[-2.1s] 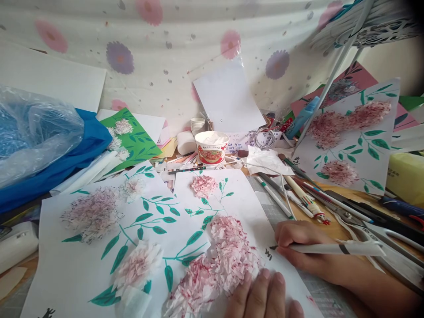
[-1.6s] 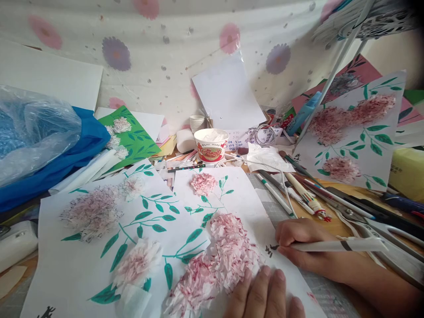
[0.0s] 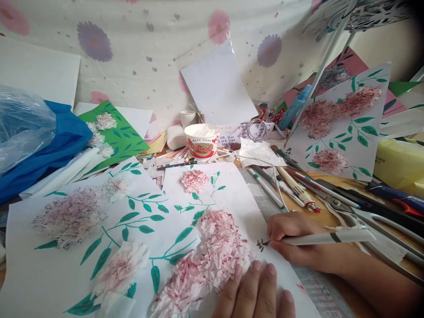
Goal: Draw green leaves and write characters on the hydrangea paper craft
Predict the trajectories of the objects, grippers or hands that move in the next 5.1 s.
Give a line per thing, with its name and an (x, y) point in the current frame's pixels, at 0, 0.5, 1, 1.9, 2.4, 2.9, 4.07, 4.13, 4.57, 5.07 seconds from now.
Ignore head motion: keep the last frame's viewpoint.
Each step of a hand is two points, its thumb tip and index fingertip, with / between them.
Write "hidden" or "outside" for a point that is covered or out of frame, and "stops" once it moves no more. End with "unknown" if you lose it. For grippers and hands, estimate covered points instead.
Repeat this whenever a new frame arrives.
white brush pen with black tip: (319, 238) (323, 232) (318, 236) (319, 233) (320, 236) (319, 235) (319, 236) (319, 237) (325, 232) (311, 239)
left hand: (283, 306)/(284, 292) (282, 304)/(284, 291) (283, 306)/(284, 292) (283, 306)/(284, 293) (284, 308)/(285, 294) (283, 305)/(284, 293) (284, 308)/(285, 293) (284, 308)/(285, 293) (284, 316)/(285, 293) (287, 307)/(272, 273)

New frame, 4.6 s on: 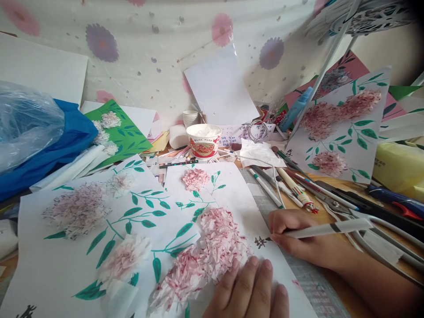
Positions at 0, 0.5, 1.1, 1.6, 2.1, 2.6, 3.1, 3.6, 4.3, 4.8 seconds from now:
white brush pen with black tip: (320, 230) (307, 236) (320, 231) (315, 234) stops
left hand: (278, 307)/(281, 287) (282, 301)/(268, 269) (277, 300)/(280, 287) (276, 299)/(280, 288) (277, 298)/(281, 286) (276, 304)/(279, 286) (276, 297)/(279, 286) stops
right hand: (273, 234)/(287, 239) (269, 240)/(284, 247) (272, 241)/(285, 246) (269, 243)/(282, 250) (273, 240)/(285, 246) (273, 242)/(284, 247) (272, 242)/(282, 245) (275, 244)/(284, 247) (272, 241)/(285, 248) (272, 241)/(283, 248)

